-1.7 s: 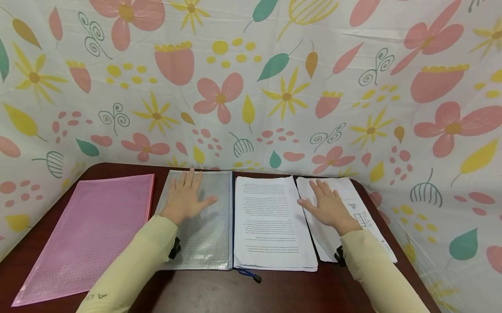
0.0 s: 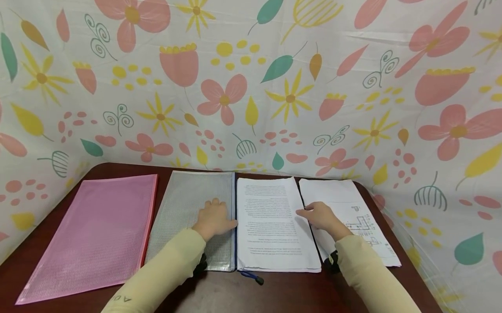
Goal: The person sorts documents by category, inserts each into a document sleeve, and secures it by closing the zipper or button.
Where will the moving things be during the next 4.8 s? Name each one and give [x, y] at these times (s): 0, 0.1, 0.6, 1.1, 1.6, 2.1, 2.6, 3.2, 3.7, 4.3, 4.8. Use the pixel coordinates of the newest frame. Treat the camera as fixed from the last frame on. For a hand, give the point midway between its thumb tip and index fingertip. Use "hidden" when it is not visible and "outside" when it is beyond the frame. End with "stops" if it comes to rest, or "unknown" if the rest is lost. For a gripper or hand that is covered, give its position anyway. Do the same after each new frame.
stack of printed text pages: [274, 223] [274, 223] [274, 221] [277, 219] [280, 216] [282, 212] [282, 212] [279, 210] [278, 207] [272, 213] [272, 211]
left hand: [238, 216] [238, 215] [239, 217] [239, 218] [237, 222] [237, 219] [241, 221] stops
right hand: [310, 212] [310, 212] [310, 216] [315, 219] [319, 216] [321, 215] [321, 214] [319, 214] [320, 210] [313, 215] [314, 216]

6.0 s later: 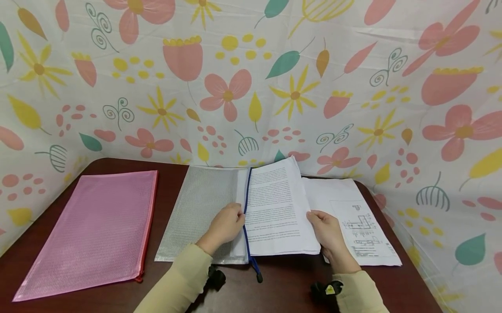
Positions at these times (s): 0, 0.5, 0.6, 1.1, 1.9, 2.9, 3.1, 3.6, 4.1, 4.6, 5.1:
stack of printed text pages: [273, 208] [271, 208] [271, 208] [270, 208] [268, 208] [266, 208] [265, 208] [263, 208] [259, 209] stops
right hand: [315, 212] [313, 212] [312, 212] [312, 212] [310, 211] [308, 212] [307, 212] [305, 214] [302, 215] stops

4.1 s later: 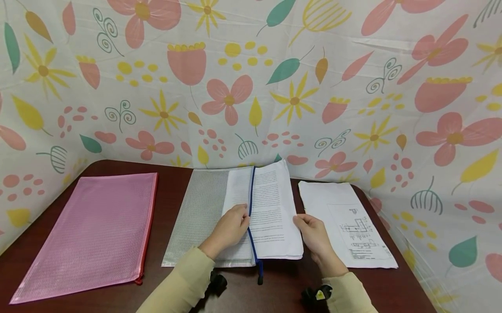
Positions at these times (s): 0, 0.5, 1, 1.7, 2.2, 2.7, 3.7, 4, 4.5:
stack of printed text pages: [259, 211] [258, 211] [256, 212] [252, 212] [250, 212] [248, 212] [250, 213] [247, 214] [241, 214]
right hand: [301, 217] [300, 219] [298, 219] [294, 219] [292, 221] [291, 221] [292, 204] [290, 205] [284, 206]

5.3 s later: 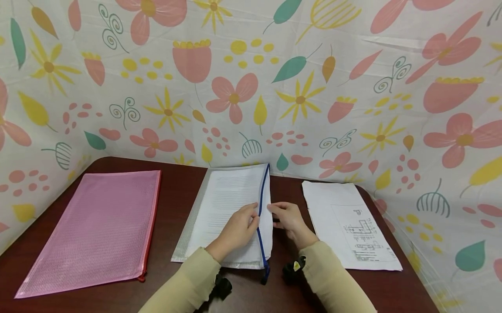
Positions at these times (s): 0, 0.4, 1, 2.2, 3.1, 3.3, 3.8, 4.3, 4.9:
stack of printed text pages: [234, 213] [228, 214] [227, 215] [225, 219] stops
left hand: [266, 220] [266, 220] [265, 218] [269, 247] [270, 248] [269, 249] [266, 245] [263, 245] [262, 241]
right hand: [276, 206] [270, 207] [275, 216] [275, 270] [277, 269] [277, 268] [274, 257] [274, 252] [274, 246]

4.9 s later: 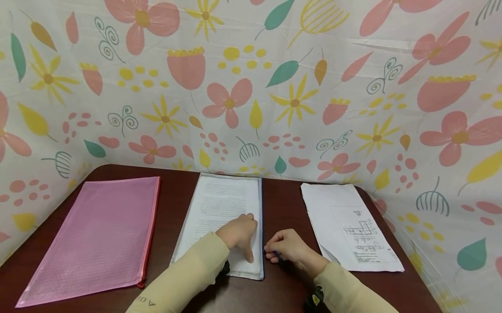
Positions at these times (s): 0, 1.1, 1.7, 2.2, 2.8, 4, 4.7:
stack of printed text pages: [224, 223] [224, 223] [224, 223] [228, 222] [236, 222] stops
clear mesh pouch with blue zipper: [223, 223] [223, 223] [223, 223] [228, 222] [236, 222] stops
right hand: [273, 249] [273, 239] [273, 231] [278, 227] [285, 223] [285, 210] [285, 202]

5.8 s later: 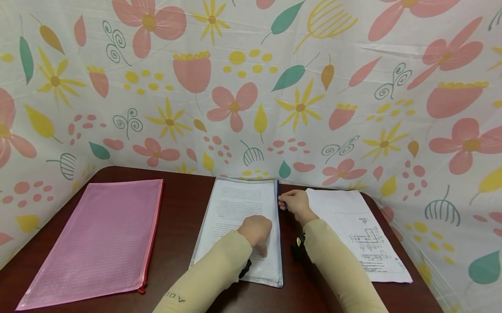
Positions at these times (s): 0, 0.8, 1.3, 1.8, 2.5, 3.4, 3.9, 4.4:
left hand: [271, 248] [271, 248] [271, 248] [271, 247] [271, 246] [268, 237] [248, 229] [245, 236]
right hand: [288, 198] [287, 188] [286, 180] [286, 174] [287, 188] [296, 209] [315, 221] [339, 226]

